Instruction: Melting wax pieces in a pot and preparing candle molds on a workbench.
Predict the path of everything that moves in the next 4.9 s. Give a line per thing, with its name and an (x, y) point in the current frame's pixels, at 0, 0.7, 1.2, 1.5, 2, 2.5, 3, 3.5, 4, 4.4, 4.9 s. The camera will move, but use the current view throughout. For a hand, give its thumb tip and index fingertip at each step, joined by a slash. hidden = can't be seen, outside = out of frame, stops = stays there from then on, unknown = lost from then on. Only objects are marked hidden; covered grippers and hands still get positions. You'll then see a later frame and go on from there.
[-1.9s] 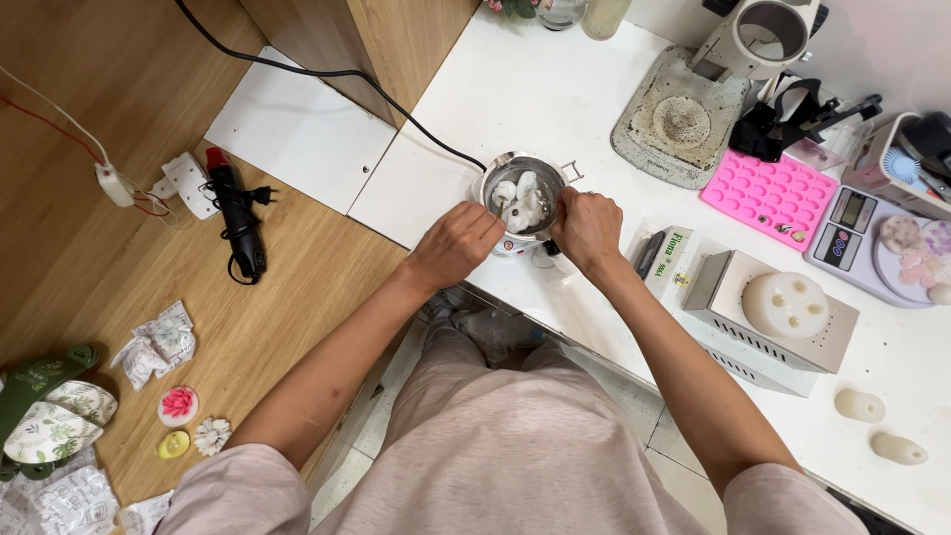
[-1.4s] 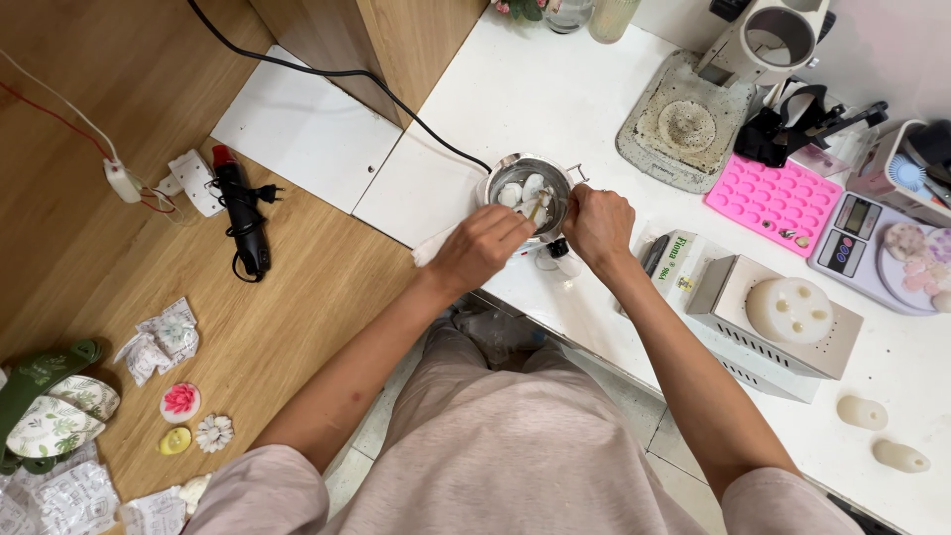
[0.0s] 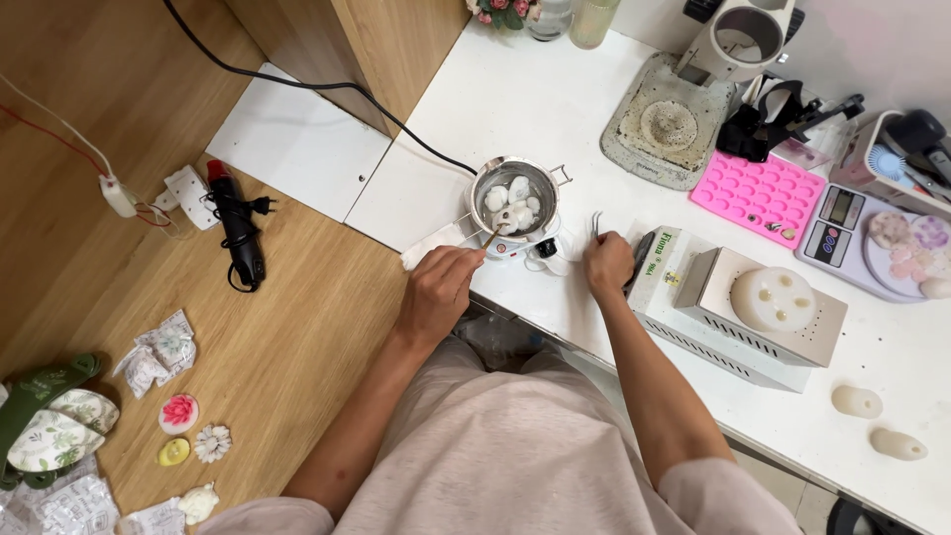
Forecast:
gold metal spoon: (492, 238) (503, 233) (552, 187) (557, 199) (547, 191) (549, 200) (540, 211) (523, 219) (515, 216) (520, 217) (530, 217)
left hand: (471, 265)/(480, 254) (500, 254)/(508, 240) (454, 246)/(423, 221) (448, 244)/(430, 247) (448, 246)/(433, 230) stops
right hand: (595, 241)/(599, 244) (522, 235)/(522, 205) (560, 181)/(560, 181) (566, 192)/(557, 194) (563, 188)/(552, 186) (550, 192)/(543, 196) (536, 205)/(533, 208) (523, 214)/(520, 213) (515, 207)/(509, 206) (517, 205)/(515, 210) (533, 213)/(527, 211)

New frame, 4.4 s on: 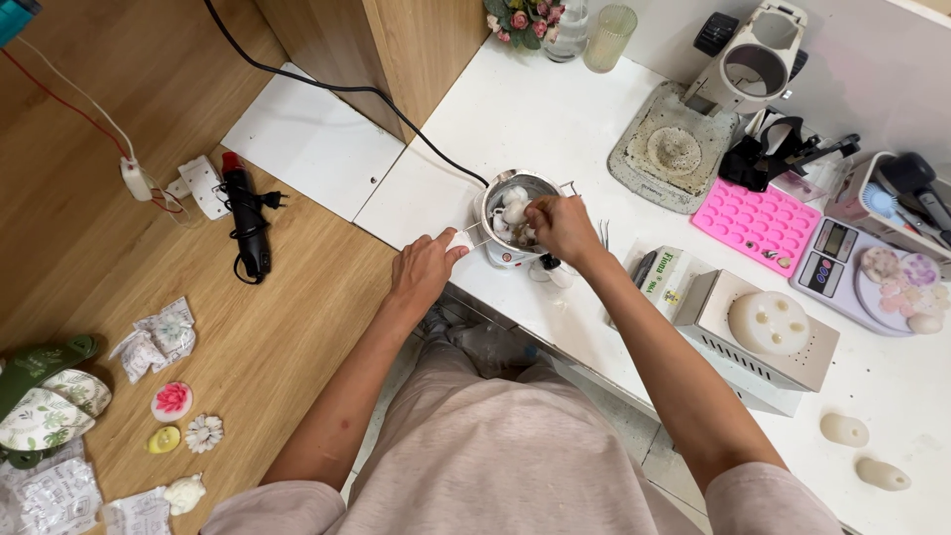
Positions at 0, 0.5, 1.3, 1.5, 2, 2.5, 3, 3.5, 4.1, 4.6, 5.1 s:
gold metal spoon: (532, 226) (542, 226) (546, 224) (544, 220) (555, 230) (555, 234) (562, 237) (559, 215) stops
metal tweezers: (605, 236) (605, 236) (605, 236) (605, 236) (605, 236) (605, 236) (605, 236) (605, 239) (614, 232) (542, 232) (538, 237)
right hand: (532, 213)/(529, 217) (547, 221)/(541, 220) (547, 223)/(542, 220) (551, 219)/(546, 218) (552, 226)/(546, 227) (569, 221)/(555, 226) (577, 231)/(576, 224) (605, 243)/(620, 243) (614, 240)/(621, 244) (544, 226)/(542, 223) (543, 234)/(543, 232)

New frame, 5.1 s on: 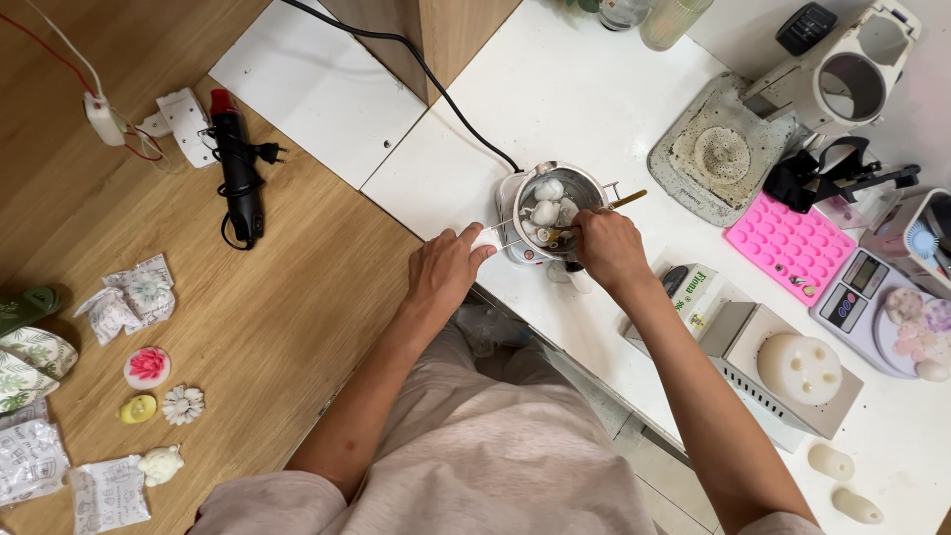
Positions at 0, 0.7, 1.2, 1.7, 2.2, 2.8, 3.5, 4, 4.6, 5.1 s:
metal tweezers: (569, 232) (641, 185) (608, 204) (614, 218) (647, 207) outside (887, 308) (887, 311) (792, 314) (626, 279)
small wick with metal tab: (548, 233) (614, 170) (581, 195) (585, 209) (729, 226) (910, 249) (852, 305) (851, 307) (833, 282) (833, 282)
left hand: (491, 248)/(477, 228) (494, 250)/(477, 229) (491, 247)/(475, 225) (493, 249)/(470, 225) (492, 262)/(459, 227) (456, 280)/(429, 257) (434, 271)/(418, 247) (445, 276)/(430, 253) (487, 274)/(474, 247) (459, 279)/(440, 255)
right hand: (580, 233)/(579, 231) (666, 195)/(657, 186) (638, 205)/(629, 194) (624, 227)/(618, 210) (653, 220)/(647, 207) (946, 277)/(947, 269) (894, 321)/(886, 313) (890, 322)/(888, 314) (804, 303)/(799, 305) (620, 280)/(623, 285)

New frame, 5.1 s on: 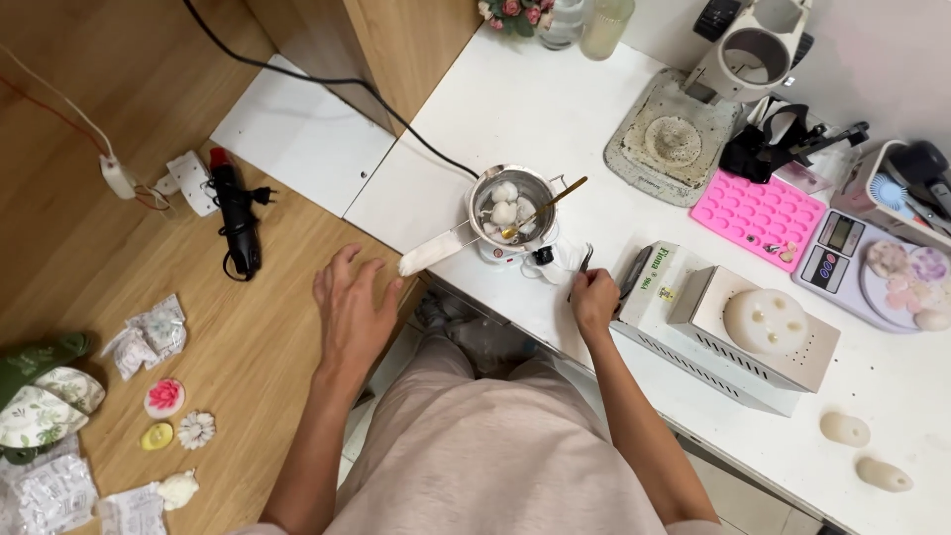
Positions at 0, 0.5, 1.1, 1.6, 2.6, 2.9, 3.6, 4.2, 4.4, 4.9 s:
left hand: (398, 281)/(380, 263) (440, 258)/(428, 230) (449, 254)/(444, 228) (448, 255)/(442, 229) (449, 255)/(441, 227) (450, 257)/(442, 231) (445, 257)/(438, 229) (443, 257)/(439, 233) (443, 260)/(436, 233) (435, 274)/(414, 240)
right hand: (580, 274)/(585, 278) (576, 192)/(576, 189) (558, 190)/(556, 194) (565, 187)/(561, 194) (568, 182)/(567, 189) (570, 194)/(568, 199) (544, 203)/(542, 200) (563, 206)/(564, 200) (571, 240)/(590, 221) (562, 300)/(573, 308)

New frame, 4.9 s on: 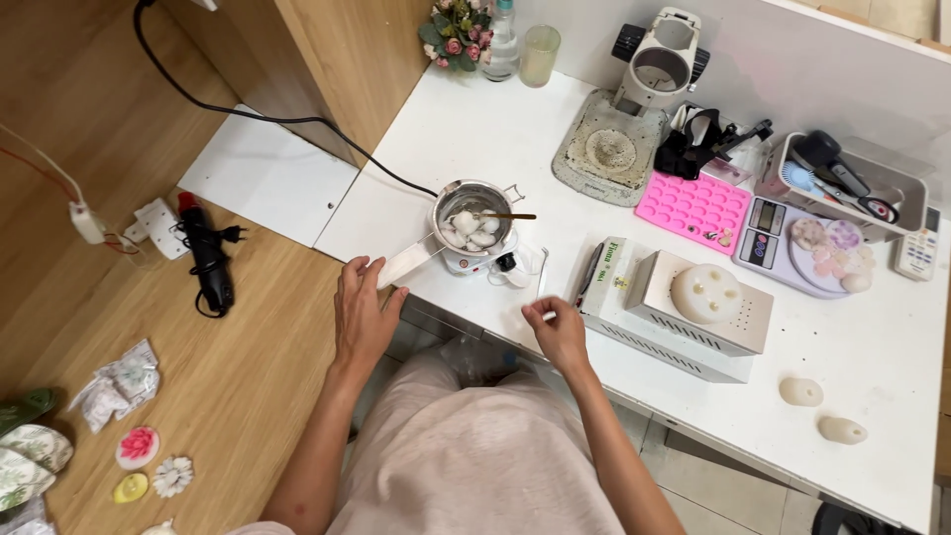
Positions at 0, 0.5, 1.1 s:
left hand: (402, 291)/(379, 261) (434, 316)/(433, 307) (435, 279)/(437, 268)
right hand: (524, 306)/(535, 314) (519, 252)/(517, 237) (509, 238)/(503, 237)

